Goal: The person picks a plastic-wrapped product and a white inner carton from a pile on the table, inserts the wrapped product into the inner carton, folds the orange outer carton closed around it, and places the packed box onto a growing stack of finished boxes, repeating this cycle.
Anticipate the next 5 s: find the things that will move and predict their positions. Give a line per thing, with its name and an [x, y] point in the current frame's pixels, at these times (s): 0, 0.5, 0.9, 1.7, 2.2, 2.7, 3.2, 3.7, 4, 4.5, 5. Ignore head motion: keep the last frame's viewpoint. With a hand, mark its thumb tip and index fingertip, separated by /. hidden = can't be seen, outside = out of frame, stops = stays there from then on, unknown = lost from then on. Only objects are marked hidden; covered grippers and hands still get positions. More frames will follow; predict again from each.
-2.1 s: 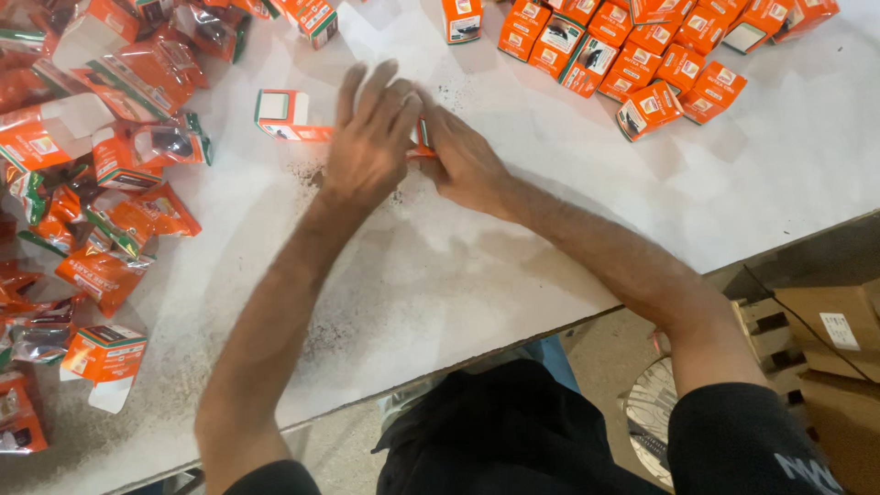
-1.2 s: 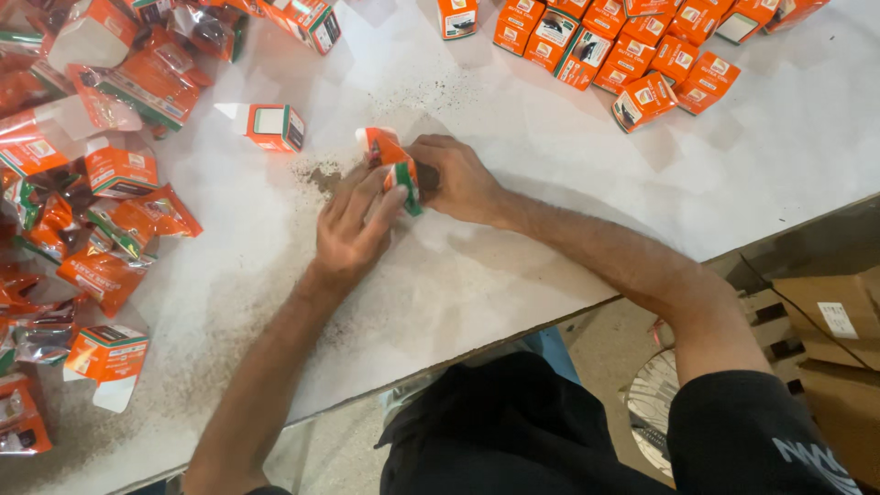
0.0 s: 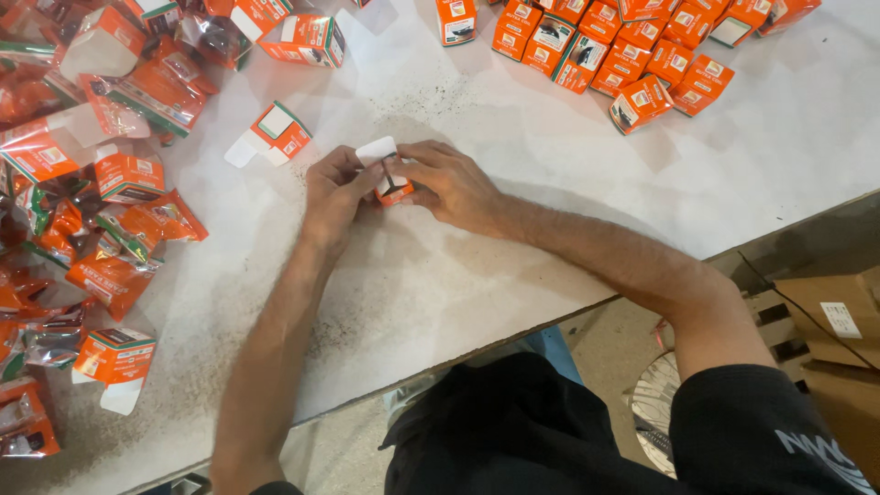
orange carton: [389, 179] [394, 178] [402, 176] [478, 24] stops
orange carton: [279, 132] [279, 132] [279, 132] [381, 142] [386, 156] [391, 156] [381, 160] [383, 166] [385, 164] [394, 166] [417, 105]
plastic-wrapped product: hidden hidden hidden hidden [311, 153] [384, 161] [385, 157] [380, 164] hidden hidden hidden
left hand: [370, 168]/[373, 168] [392, 193]/[387, 170] [386, 205]/[391, 184] [265, 104]/[254, 47] [315, 171]/[306, 131] [384, 173]/[382, 151] [379, 154]/[356, 124] [353, 159]/[361, 158] [370, 163]/[379, 137] [391, 179]/[387, 168] [327, 166]/[308, 127]
right hand: [407, 203]/[391, 166] [403, 197]/[404, 151] [403, 201]/[403, 183] [396, 178]/[395, 124] [398, 193]/[394, 144] [397, 199]/[388, 147] [399, 193]/[389, 134] [402, 189]/[388, 160] [404, 189]/[397, 157] [400, 188]/[409, 141] [421, 148]/[414, 110]

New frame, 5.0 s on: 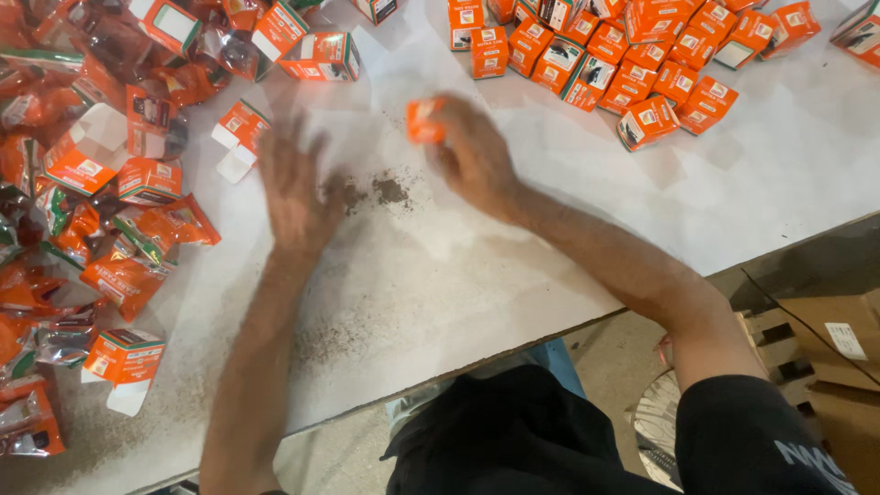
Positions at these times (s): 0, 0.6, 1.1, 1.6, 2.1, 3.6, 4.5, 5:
orange carton: [428, 120] [505, 75] stops
orange carton: [242, 131] [398, 173] [419, 165] [413, 181] [407, 180] [414, 182] hidden hidden
orange carton: [322, 56] [322, 56] [322, 56] [322, 56] [322, 56] [322, 56] [321, 52] [412, 132]
plastic-wrapped product: [179, 224] [249, 201] [307, 181] [412, 187] [409, 184] hidden hidden hidden
left hand: [338, 177]/[321, 138] [232, 220]/[220, 172] [313, 203]/[298, 180] [405, 209]/[408, 171] [410, 182]/[401, 168] [414, 199]/[411, 174] [324, 86]/[341, 25] [292, 52]/[300, 20]
right hand: [430, 161]/[425, 124] [405, 200]/[400, 138] [412, 206]/[411, 143] [414, 214]/[417, 171] [412, 215]/[408, 168] [423, 199]/[429, 166] [435, 137]/[446, 73] [423, 157]/[415, 117]

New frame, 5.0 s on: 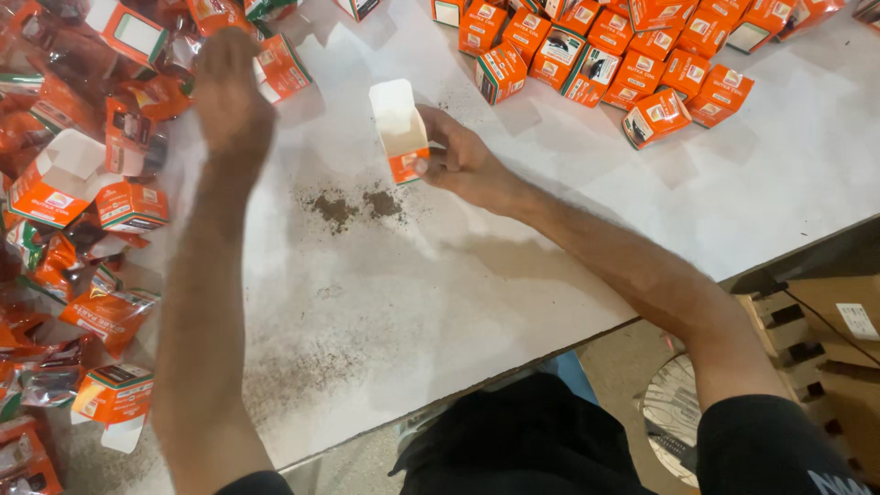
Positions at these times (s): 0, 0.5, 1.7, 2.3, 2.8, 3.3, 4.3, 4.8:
orange carton: [403, 140] [391, 187] [381, 188] [384, 190] [389, 192] [388, 191] [417, 28] [417, 28]
orange carton: [279, 69] [279, 69] [279, 69] [279, 69] [279, 69] [279, 69] [395, 110] [396, 173]
plastic-wrapped product: hidden [250, 100] [381, 185] hidden hidden hidden hidden hidden
left hand: [268, 61]/[274, 26] [260, 106]/[252, 75] [386, 181]/[371, 170] [374, 177]/[370, 181] [389, 204]/[384, 184] [389, 213]/[385, 196] unknown
right hand: [416, 167]/[406, 123] [405, 214]/[396, 162] [407, 215]/[400, 160] [398, 213]/[392, 178] [406, 211]/[411, 177] [394, 218]/[377, 168] [390, 167]/[397, 94] [406, 210]/[403, 157]

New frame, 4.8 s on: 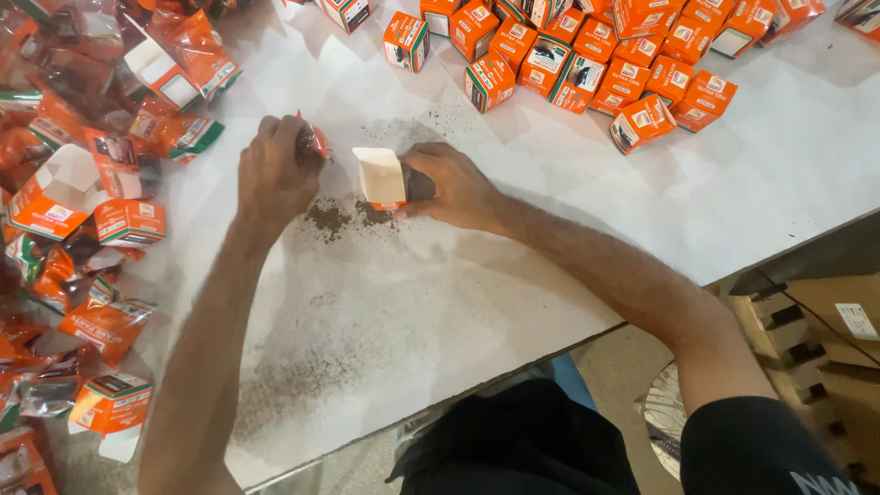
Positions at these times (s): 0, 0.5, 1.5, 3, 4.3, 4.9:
orange carton: hidden hidden [305, 117] [305, 117] [378, 188] [371, 198]
plastic-wrapped product: [311, 139] [379, 191] [375, 187] hidden hidden hidden
plastic-wrapped product: [183, 133] [183, 133] [183, 133] [183, 133] [294, 178] [372, 195]
left hand: [322, 149]/[305, 124] [381, 214]/[367, 182] [358, 189]/[359, 179] [385, 217]/[378, 203] [308, 181]/[294, 170] [378, 213]/[368, 186]
right hand: [398, 217]/[395, 165] [400, 226]/[390, 185] [396, 221]/[384, 157] [395, 218]/[393, 173] [395, 208]/[387, 154] [393, 225]/[382, 172]

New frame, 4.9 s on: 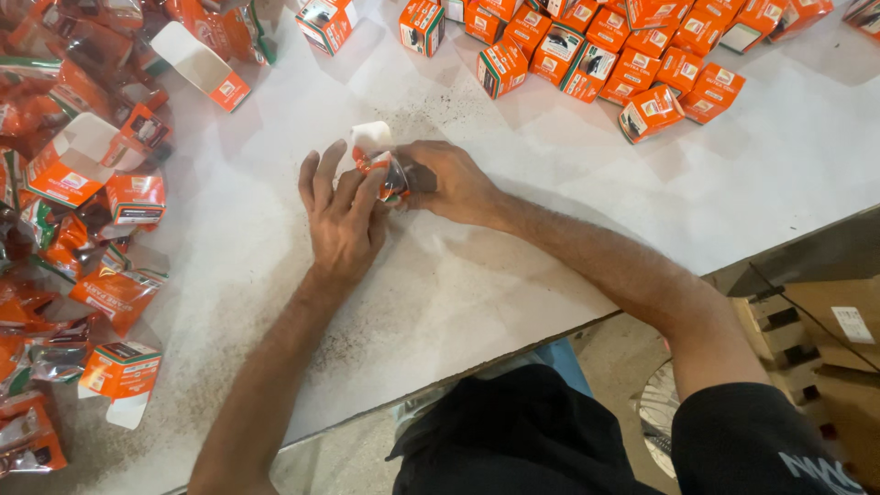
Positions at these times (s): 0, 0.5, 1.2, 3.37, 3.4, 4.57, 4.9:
orange carton: [325, 23] [325, 23] [325, 23] [325, 23] [319, 11] [430, 38] [451, 46]
plastic-wrapped product: hidden hidden hidden hidden hidden outside [344, 70]
left hand: [388, 194]/[380, 166] [384, 174]/[383, 158] [357, 166]/[366, 170] [365, 198]/[351, 165] [364, 198]/[349, 164] outside [359, 51]/[332, 16]
right hand: [402, 208]/[393, 154] [398, 208]/[392, 154] [399, 208]/[393, 172] [327, 9]/outside [310, 19]/outside [417, 80]/[423, 21] [438, 59]/[440, 32]

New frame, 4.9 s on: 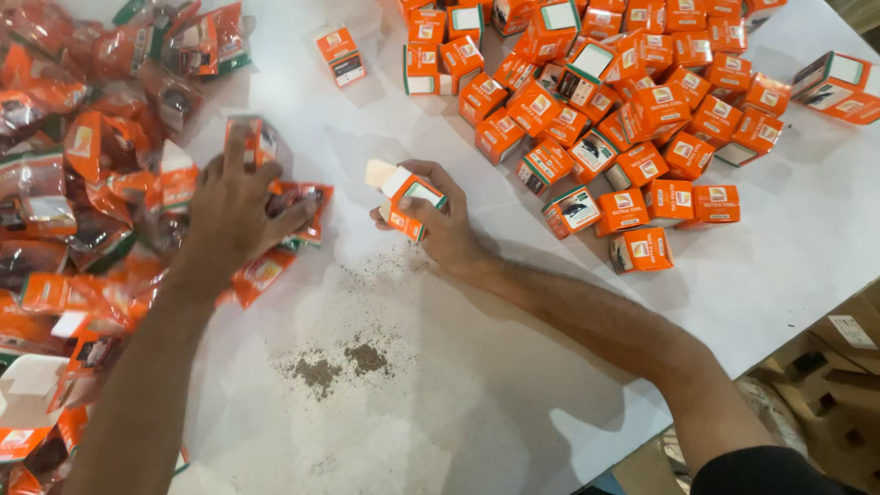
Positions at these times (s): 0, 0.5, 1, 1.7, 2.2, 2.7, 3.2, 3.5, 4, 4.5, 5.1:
orange carton: [411, 203] [394, 236] [395, 238] [398, 218] [409, 281] [383, 342] [379, 337] [378, 338] [385, 334] [378, 337] [391, 338]
plastic-wrapped product: [303, 210] [310, 237] [310, 237] [310, 237] [329, 262] [387, 346] [384, 326] [383, 323] [384, 326] hidden hidden
orange carton: hidden outside [329, 42] [248, 151] hidden hidden hidden hidden hidden hidden hidden
right hand: [399, 205]/[396, 172] [379, 247]/[379, 203] [382, 250]/[382, 192] [383, 242]/[377, 191] [422, 308]/[411, 262] [413, 358]/[387, 319] [407, 363]/[386, 315] [408, 360]/[383, 329] [410, 348]/[403, 320] [411, 379]/[392, 330] [410, 352]/[395, 313]

